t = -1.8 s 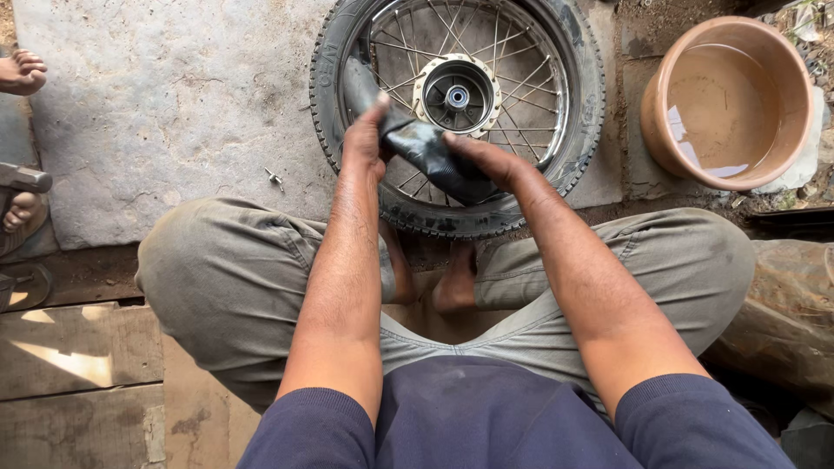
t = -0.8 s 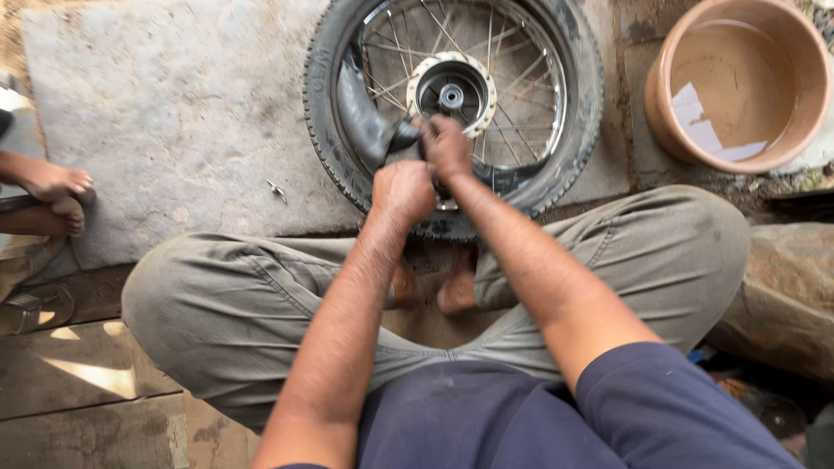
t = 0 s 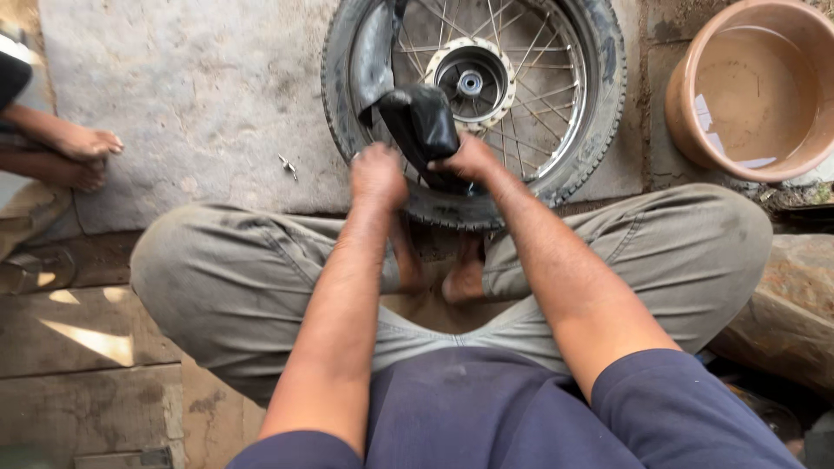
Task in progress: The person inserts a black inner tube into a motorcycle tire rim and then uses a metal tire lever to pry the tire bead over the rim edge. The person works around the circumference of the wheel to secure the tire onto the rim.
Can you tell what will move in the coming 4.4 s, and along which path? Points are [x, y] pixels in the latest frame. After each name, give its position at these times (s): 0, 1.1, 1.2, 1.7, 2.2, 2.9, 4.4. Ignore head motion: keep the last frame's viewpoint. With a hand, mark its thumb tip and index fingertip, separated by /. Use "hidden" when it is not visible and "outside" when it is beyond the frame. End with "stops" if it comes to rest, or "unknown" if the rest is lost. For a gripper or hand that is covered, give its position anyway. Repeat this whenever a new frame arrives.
spoked motorcycle wheel with tire: [470, 82] [447, 87] [446, 84] [457, 84] [475, 86] [487, 80] [470, 131]
black rubber inner tube: [417, 120] [413, 148] [414, 147] [418, 149] [437, 153] [434, 142] [444, 260]
left hand: [392, 176]/[391, 161] [441, 248]/[431, 204] [446, 246]/[433, 204] [454, 223]/[440, 200] [408, 176]/[404, 164] [438, 168]/[425, 160] [440, 163]/[395, 143]
right hand: [432, 170]/[439, 131] [454, 174]/[460, 171] [454, 174]/[462, 173] [494, 97]/[495, 107] [465, 158]/[466, 130] [436, 155]/[448, 137] [512, 202]/[520, 185]

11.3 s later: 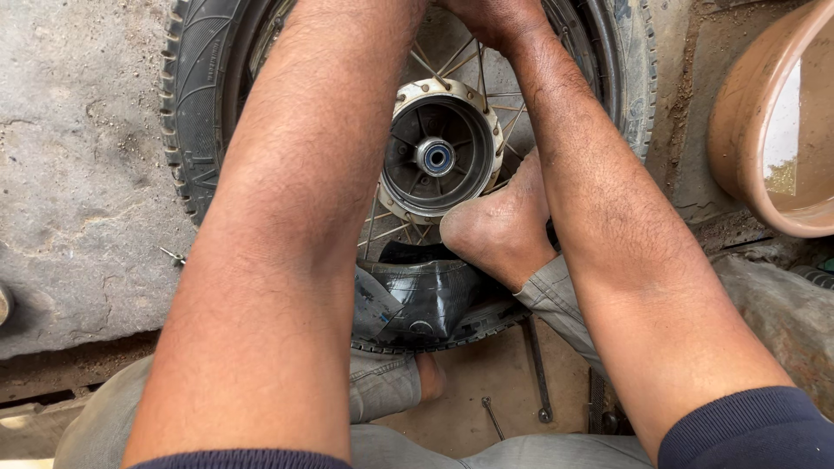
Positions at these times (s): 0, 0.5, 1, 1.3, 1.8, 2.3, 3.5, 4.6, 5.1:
spoked motorcycle wheel with tire: [427, 146] [431, 152] [435, 158] [537, 61] stops
black rubber inner tube: [417, 297] [417, 297] [417, 297] [417, 297] [417, 297] [417, 297] [417, 297] [452, 272] [465, 267]

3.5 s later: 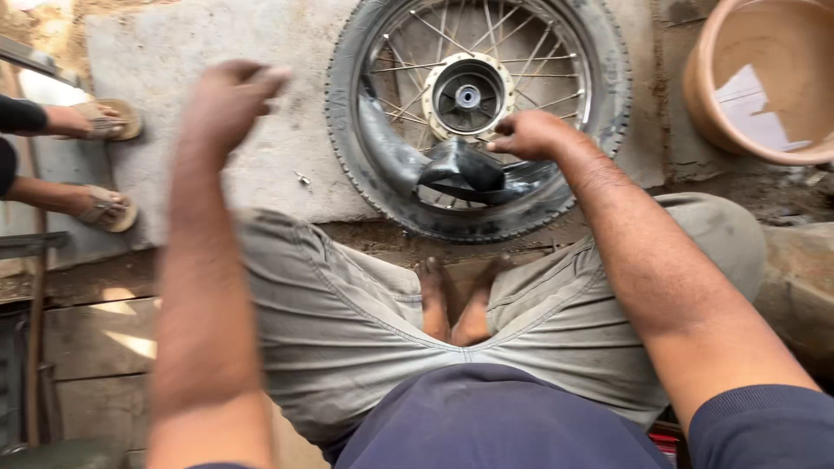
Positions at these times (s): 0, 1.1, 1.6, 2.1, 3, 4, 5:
spoked motorcycle wheel with tire: [472, 96] [472, 96] [472, 96] [472, 96] [438, 109] [427, 110] [435, 111]
black rubber inner tube: [450, 169] [407, 176] [413, 171] [408, 180] [455, 183] [479, 187] [510, 163]
left hand: [280, 78]/[265, 78] [370, 137]/[379, 138] [353, 123]/[362, 126] [371, 143]/[393, 150] [439, 265]/[438, 237] [444, 233]/[445, 226] [443, 252]/[440, 232]
right hand: [485, 147]/[495, 125] [406, 178]/[422, 149] [434, 129]/[435, 140] [396, 172]/[405, 161] [468, 181]/[469, 179] [422, 206]/[452, 178] [415, 207]/[418, 213]

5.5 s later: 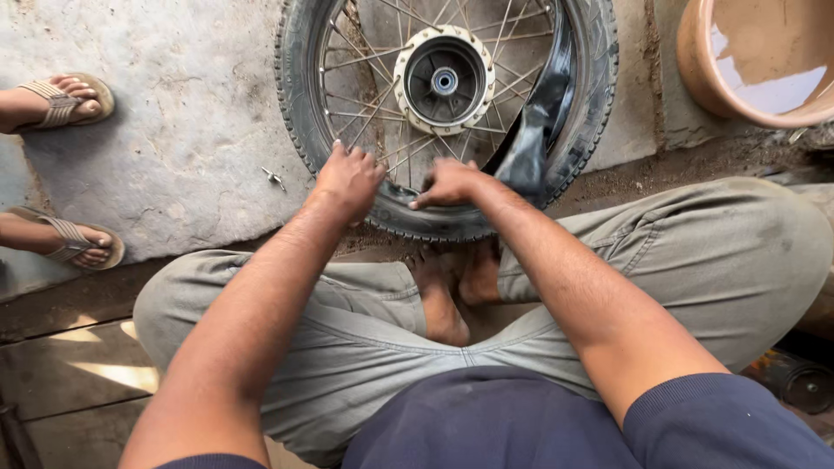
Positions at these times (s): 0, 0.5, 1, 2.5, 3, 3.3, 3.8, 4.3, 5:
spoked motorcycle wheel with tire: [446, 81] [446, 81] [453, 81] [439, 66] [434, 65] [429, 71] [432, 72] [437, 84] [450, 81]
black rubber inner tube: [524, 151] [520, 152] [523, 150] [491, 154] [405, 155] [391, 152] [391, 145] [415, 155] [393, 135]
left hand: [361, 205]/[375, 170] [350, 222]/[373, 179] [361, 225]/[375, 186] [322, 128]/[290, 111] [356, 158]/[316, 117] [366, 148]/[314, 123] [353, 137]/[340, 111] [385, 187]/[388, 164] [430, 173]/[431, 159]
right hand: [417, 209]/[429, 192] [397, 242]/[419, 210] [389, 213]/[400, 198] [344, 118]/[342, 97] [429, 178]/[439, 161] [396, 192]/[411, 180] [411, 185]/[411, 167] [420, 172]/[418, 169] [458, 195]/[461, 152]

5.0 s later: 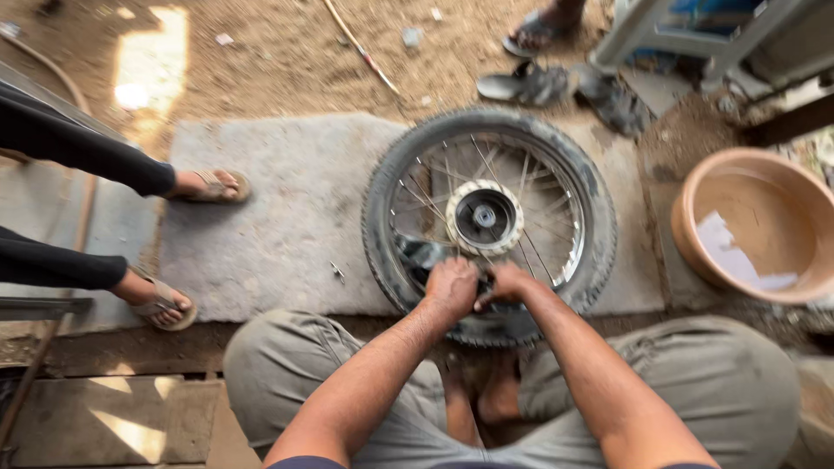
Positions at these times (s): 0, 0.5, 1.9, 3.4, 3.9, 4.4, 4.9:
spoked motorcycle wheel with tire: [486, 220] [479, 208] [465, 211] stops
black rubber inner tube: [433, 255] [434, 266] [454, 279] [427, 281] [435, 293] [470, 299] [507, 305]
left hand: [463, 283]/[465, 273] [458, 320]/[462, 300] [481, 338]/[479, 317] [485, 329]/[484, 325] [475, 323]/[473, 315] [475, 341]/[472, 297] [478, 344]/[473, 315]
right hand: [481, 310]/[486, 276] [503, 294]/[493, 277] [497, 280]/[498, 270] [442, 300]/[447, 289] [465, 292]/[467, 295] [505, 279]/[510, 272] [500, 294]/[527, 287]

